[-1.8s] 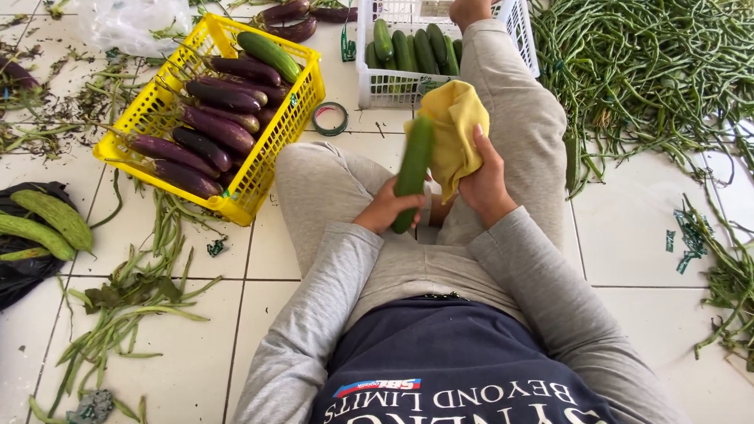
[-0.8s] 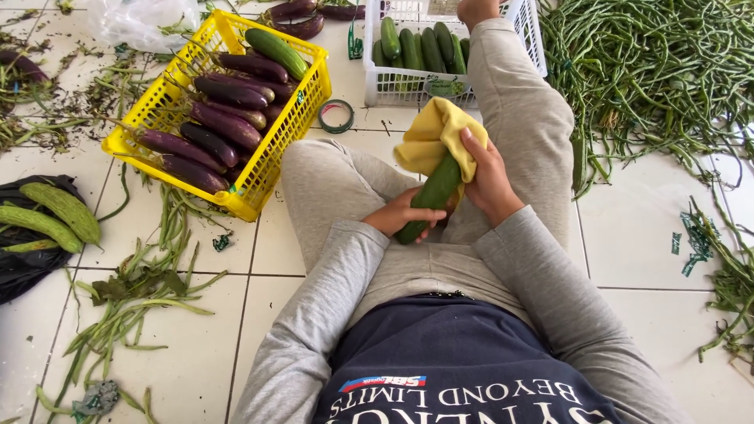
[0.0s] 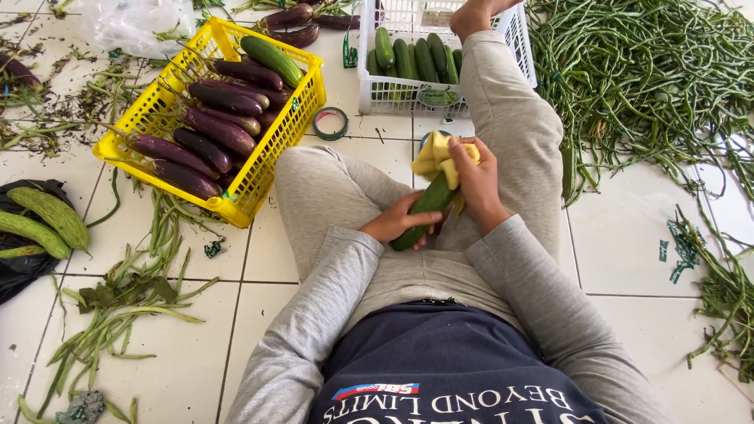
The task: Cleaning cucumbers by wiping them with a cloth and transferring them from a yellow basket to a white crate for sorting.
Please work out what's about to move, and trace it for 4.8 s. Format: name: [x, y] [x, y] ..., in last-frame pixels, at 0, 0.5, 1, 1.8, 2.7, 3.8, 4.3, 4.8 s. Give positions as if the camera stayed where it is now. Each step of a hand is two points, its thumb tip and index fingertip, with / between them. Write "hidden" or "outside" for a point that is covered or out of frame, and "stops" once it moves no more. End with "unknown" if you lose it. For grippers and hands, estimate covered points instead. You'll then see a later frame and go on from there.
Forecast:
green cucumber: [429, 207] [399, 197] [385, 173] [382, 163] [446, 213] [442, 162] [453, 181] [475, 197]
yellow cloth: [443, 159] [409, 168] [391, 176] [430, 166] [449, 158] [490, 221] [517, 211] [504, 228]
left hand: [436, 216]/[441, 209] [369, 170]/[400, 159] [402, 182]/[428, 168] [325, 161]/[379, 156] [446, 206]/[443, 180] [472, 172]/[438, 135] [474, 172]/[451, 150] [492, 194]/[484, 182]
right hand: [450, 139]/[449, 146] [398, 193]/[392, 155] [429, 169]/[439, 135] [427, 164]/[434, 154] [444, 157]/[455, 129] [506, 191]/[491, 209] [547, 182]/[534, 188] [496, 230]/[503, 222]

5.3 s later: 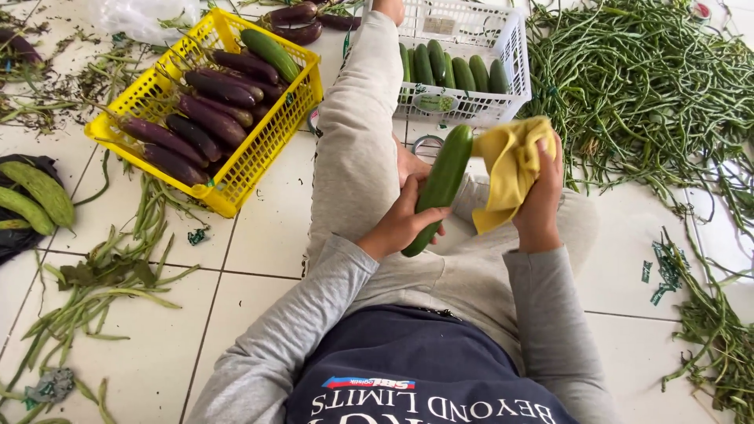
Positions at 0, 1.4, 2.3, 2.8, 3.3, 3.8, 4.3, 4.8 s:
green cucumber: [441, 190] [418, 157] [437, 194] [426, 145] [419, 122] [387, 132] [418, 137] [434, 175]
yellow cloth: [512, 167] [417, 207] [455, 181] [428, 179] [420, 169] [395, 185] [417, 183] [452, 173]
left hand: [448, 210]/[438, 180] [408, 155]/[410, 139] [432, 186]/[437, 167] [403, 152]/[409, 131] [391, 123]/[421, 119] [369, 131]/[390, 133] [398, 138]/[424, 145] [424, 154]/[446, 163]
right hand: [543, 140]/[542, 126] [415, 179]/[422, 153] [464, 155]/[484, 119] [427, 165]/[446, 121] [427, 163]/[435, 120] [389, 193]/[389, 147] [417, 177]/[424, 131] [456, 161]/[474, 121]

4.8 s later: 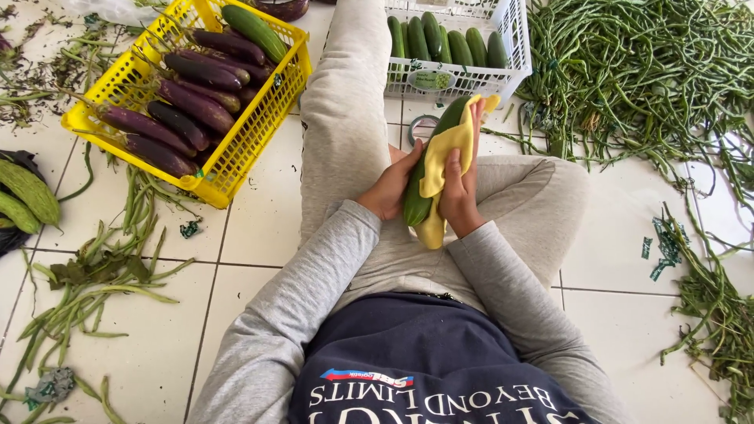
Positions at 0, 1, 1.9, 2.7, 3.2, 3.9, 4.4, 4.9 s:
green cucumber: [429, 165] [390, 129] [434, 168] [472, 165] [462, 179] [455, 177] [444, 146] [457, 175]
yellow cloth: [449, 163] [398, 179] [456, 166] [519, 179] [500, 155] [482, 154] [442, 140] [478, 166]
left hand: [418, 142]/[441, 151] [376, 127]/[402, 137] [425, 145]/[443, 153] [452, 186]/[426, 132] [455, 204]/[444, 204] [444, 211]/[437, 201] [449, 194]/[439, 186] [451, 198]/[437, 186]
right hand: [453, 150]/[472, 107] [398, 198]/[392, 148] [458, 157]/[481, 115] [587, 135]/[554, 131] [545, 87]/[519, 100] [497, 101]/[494, 116] [399, 160]/[404, 139] [521, 134]/[497, 135]

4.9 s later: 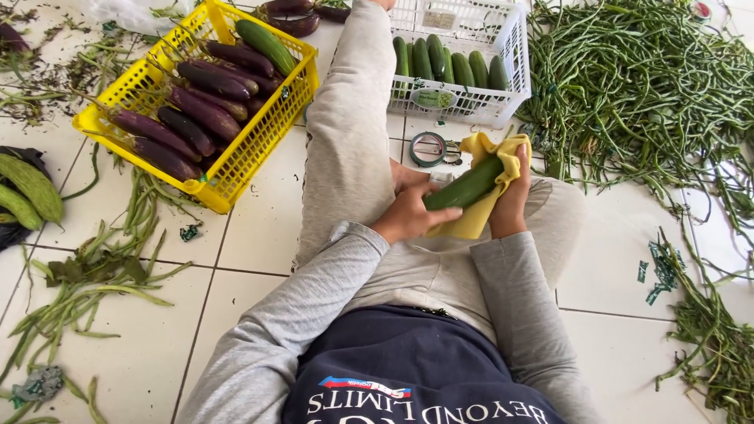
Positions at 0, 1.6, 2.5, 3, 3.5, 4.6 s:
green cucumber: [464, 187] [428, 168] [433, 170] [434, 186] [438, 203] [425, 182]
yellow cloth: [485, 179] [163, 325] [291, 75] [578, 13] [347, 81] [421, 179]
left hand: [457, 209]/[443, 198] [446, 182]/[441, 168] [457, 187]/[448, 178] [457, 190]/[445, 180] [455, 198]/[455, 197] [461, 188]/[441, 176]
right hand: [528, 149]/[504, 149] [239, 274]/[248, 279] [296, 158]/[292, 160] [546, 56]/[564, 35] [414, 153]/[392, 134] [449, 167]/[442, 155]

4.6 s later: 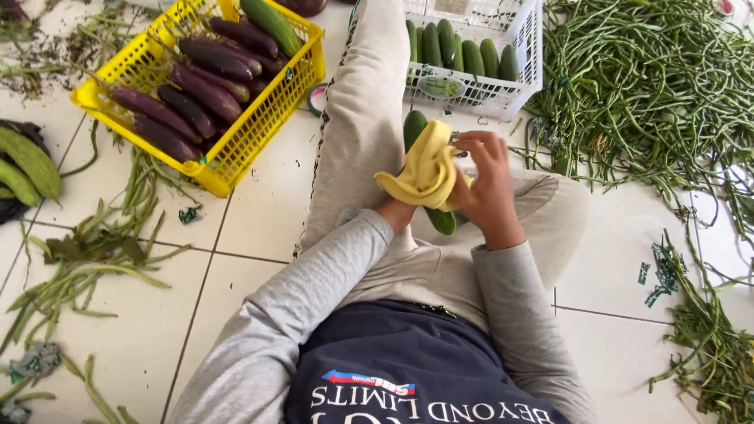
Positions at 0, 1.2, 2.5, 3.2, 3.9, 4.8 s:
green cucumber: [428, 173] [426, 136] [484, 195] [480, 182] [481, 181] [413, 156]
yellow cloth: [424, 171] [470, 188] [537, 194] [532, 170] [537, 174] [464, 206]
left hand: [464, 182]/[444, 168] [421, 145]/[397, 117] [472, 228]/[457, 189] [466, 214]/[454, 208] [463, 216]/[453, 206] [406, 143]/[395, 135]
right hand: [454, 159]/[447, 146] [467, 178]/[461, 146] [539, 163]/[515, 139] [556, 169]/[527, 146] [557, 170]/[518, 151] [493, 179]/[457, 169]

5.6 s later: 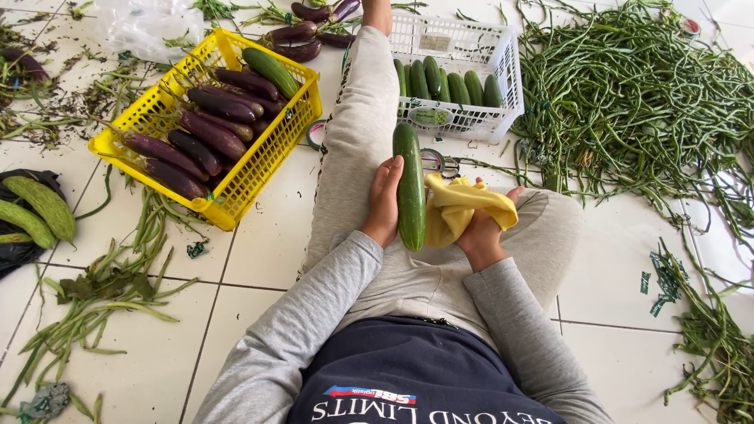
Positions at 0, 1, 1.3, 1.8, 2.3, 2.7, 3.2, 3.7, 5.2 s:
green cucumber: [409, 187] [460, 222] [477, 179] [391, 101] [421, 41] [414, 67] [390, 79] [412, 89] [442, 106]
yellow cloth: [464, 207] [495, 189] [525, 189] [422, 165] [420, 100] [419, 94] [400, 100] [422, 76] [474, 94]
left hand: [399, 158]/[403, 160] [475, 203]/[464, 200] [435, 145]/[446, 148] [365, 77]/[365, 59] [419, 27]/[414, 6] [414, 59]/[411, 45] [386, 75]/[381, 69] [406, 80]/[411, 70] [428, 126]/[426, 117]
right hand: [497, 186]/[462, 179] [515, 167]/[504, 162] [552, 162]/[523, 158] [430, 169]/[432, 128] [425, 72]/[448, 49] [420, 84]/[439, 57] [393, 97]/[410, 69] [419, 67]/[434, 45] [478, 65]/[473, 85]

